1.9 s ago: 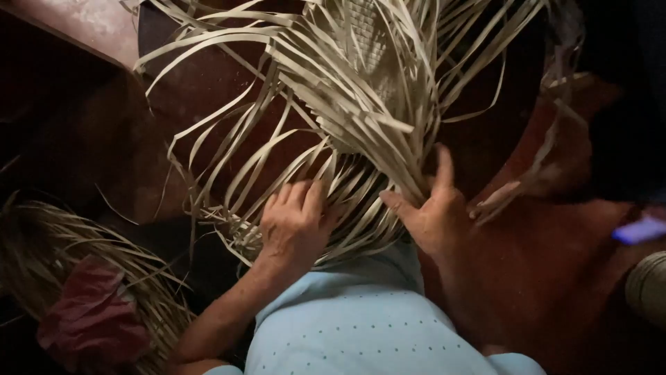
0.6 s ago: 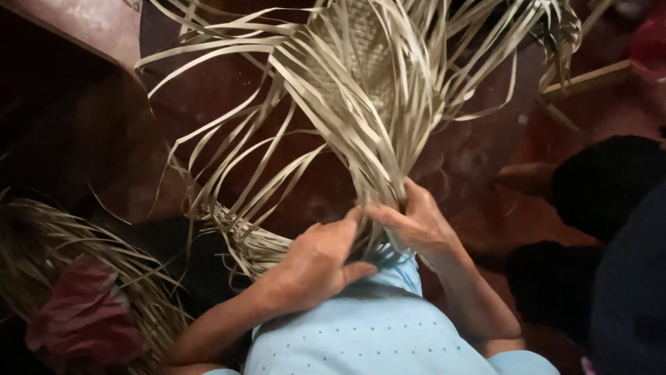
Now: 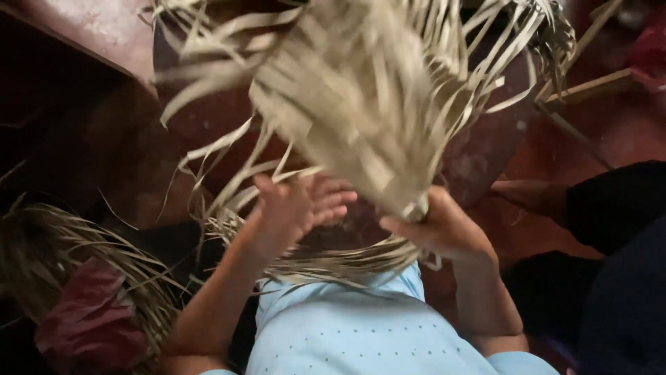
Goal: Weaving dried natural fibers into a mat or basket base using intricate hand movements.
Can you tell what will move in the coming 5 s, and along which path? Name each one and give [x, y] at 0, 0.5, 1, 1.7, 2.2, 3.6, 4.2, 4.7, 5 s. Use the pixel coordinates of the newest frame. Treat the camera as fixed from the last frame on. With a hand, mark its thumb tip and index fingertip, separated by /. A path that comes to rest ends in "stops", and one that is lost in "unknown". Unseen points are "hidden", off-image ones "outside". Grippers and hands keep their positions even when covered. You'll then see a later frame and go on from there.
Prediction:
partly woven straw mat with long loose strands: [349, 99] [361, 178] [339, 240] [355, 111] [361, 76] [362, 90] [374, 107] [376, 117] [374, 117]
left hand: [259, 182]/[336, 162] [223, 58]/[143, 22] outside outside [196, 102]/[189, 115] [300, 128]/[290, 146] [287, 145]/[285, 135] [313, 128]/[300, 135] [72, 99]/[81, 94]
right hand: [377, 229]/[397, 228] [402, 264]/[394, 263] [433, 229]/[426, 228] [504, 171]/[509, 177] [470, 131]/[451, 135] [596, 98]/outside [369, 156]/[350, 142] [338, 189]/[341, 170] [354, 182]/[347, 172]

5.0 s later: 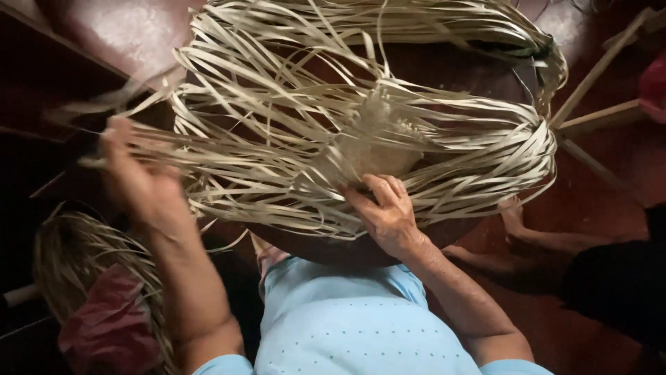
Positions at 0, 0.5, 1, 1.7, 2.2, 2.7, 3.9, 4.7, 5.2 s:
left hand: [112, 125]/[119, 120] [95, 199]/[117, 203] [342, 87]/[342, 89] [293, 146]/[267, 138] [298, 144]/[288, 136] [363, 151]/[327, 162] [303, 153]/[306, 176] [292, 161]/[291, 164] [312, 211]/[307, 206]
right hand: [353, 203]/[347, 193] [354, 199]/[343, 191] [352, 198]/[342, 190] [364, 208]/[351, 195] [346, 223]/[366, 173] [367, 222]/[378, 190] [364, 237]/[369, 206] [376, 205]/[376, 200] [385, 188]/[387, 185]

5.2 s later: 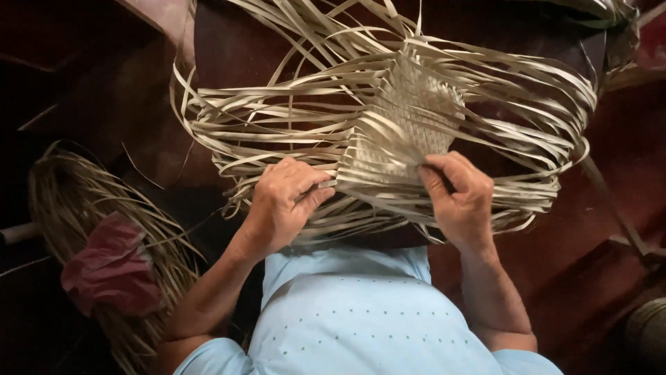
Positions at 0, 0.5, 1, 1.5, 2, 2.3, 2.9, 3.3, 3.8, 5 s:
left hand: [335, 186]/[330, 180] [332, 172]/[331, 175] [334, 174]/[333, 174] [333, 171]/[337, 178] [335, 173]/[336, 171] [326, 174]/[328, 178] [333, 166]/[332, 178] [339, 169]/[336, 176] [332, 171]/[337, 174] [333, 168]/[330, 177]
right hand: [417, 168]/[420, 165] [426, 154]/[425, 154] [425, 169]/[444, 141] [369, 188]/[372, 179] [371, 189]/[371, 182] [369, 190]/[369, 183] [363, 183]/[363, 174] [367, 175]/[366, 174] [355, 194]/[350, 195] [353, 162]/[358, 109]

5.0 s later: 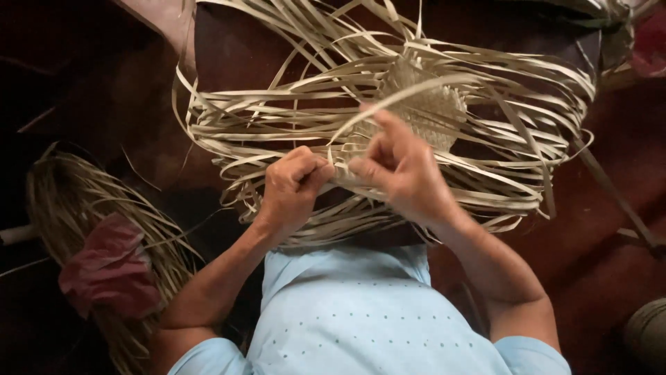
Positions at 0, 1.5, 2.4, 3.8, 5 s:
left hand: [334, 168]/[330, 177] [321, 158]/[324, 177] [330, 156]/[323, 159] [346, 154]/[338, 162] [318, 150]/[320, 159]
right hand: [353, 163]/[358, 109] [355, 197]/[346, 177] [354, 191]/[345, 174] [341, 172]/[349, 164] [337, 168]/[313, 158]

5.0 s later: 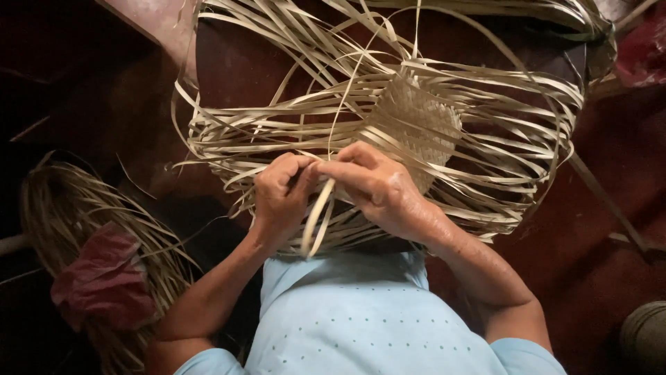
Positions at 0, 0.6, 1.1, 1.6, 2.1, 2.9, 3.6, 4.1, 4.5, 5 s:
left hand: [319, 162]/[320, 171] [321, 167]/[316, 161] [334, 179]/[331, 178] [328, 222]/[325, 216] unknown
right hand: [337, 179]/[315, 170] [367, 165]/[358, 157] [343, 198]/[344, 191] [464, 146]/[442, 171] [382, 202]/[376, 195] [350, 172]/[341, 145] [330, 164]/[329, 159] [338, 189]/[334, 187] [360, 186]/[354, 182] [349, 193]/[349, 192]

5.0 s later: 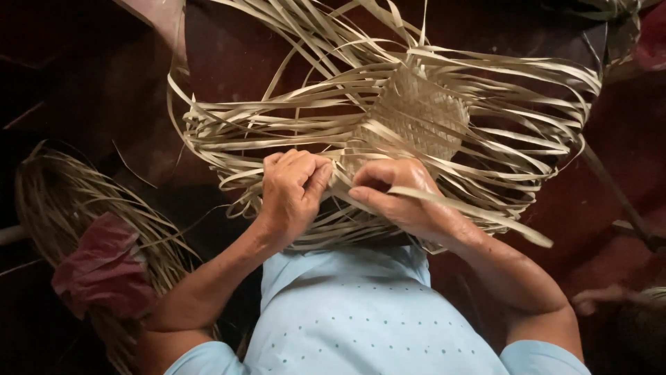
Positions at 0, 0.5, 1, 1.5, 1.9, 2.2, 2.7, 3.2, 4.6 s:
partly woven straw mat with long loose strands: [409, 123] [411, 123] [406, 129] [415, 125] [410, 124] [408, 125] [410, 123] [411, 117] [439, 84]
left hand: [334, 167]/[330, 177] [331, 167]/[327, 177] [330, 160]/[322, 182] [328, 147]/[318, 166] [322, 172]/[306, 178] [318, 188]/[300, 194] [324, 182]/[324, 181] [328, 167]/[325, 177] [360, 141]/[348, 145]
right hand: [349, 191]/[348, 190] [357, 162]/[337, 149] [520, 192]/[505, 167] [359, 192]/[353, 180] [347, 198]/[357, 180] [348, 201]/[335, 194] [345, 196]/[334, 190] [430, 202]/[425, 199] [366, 181]/[366, 172]

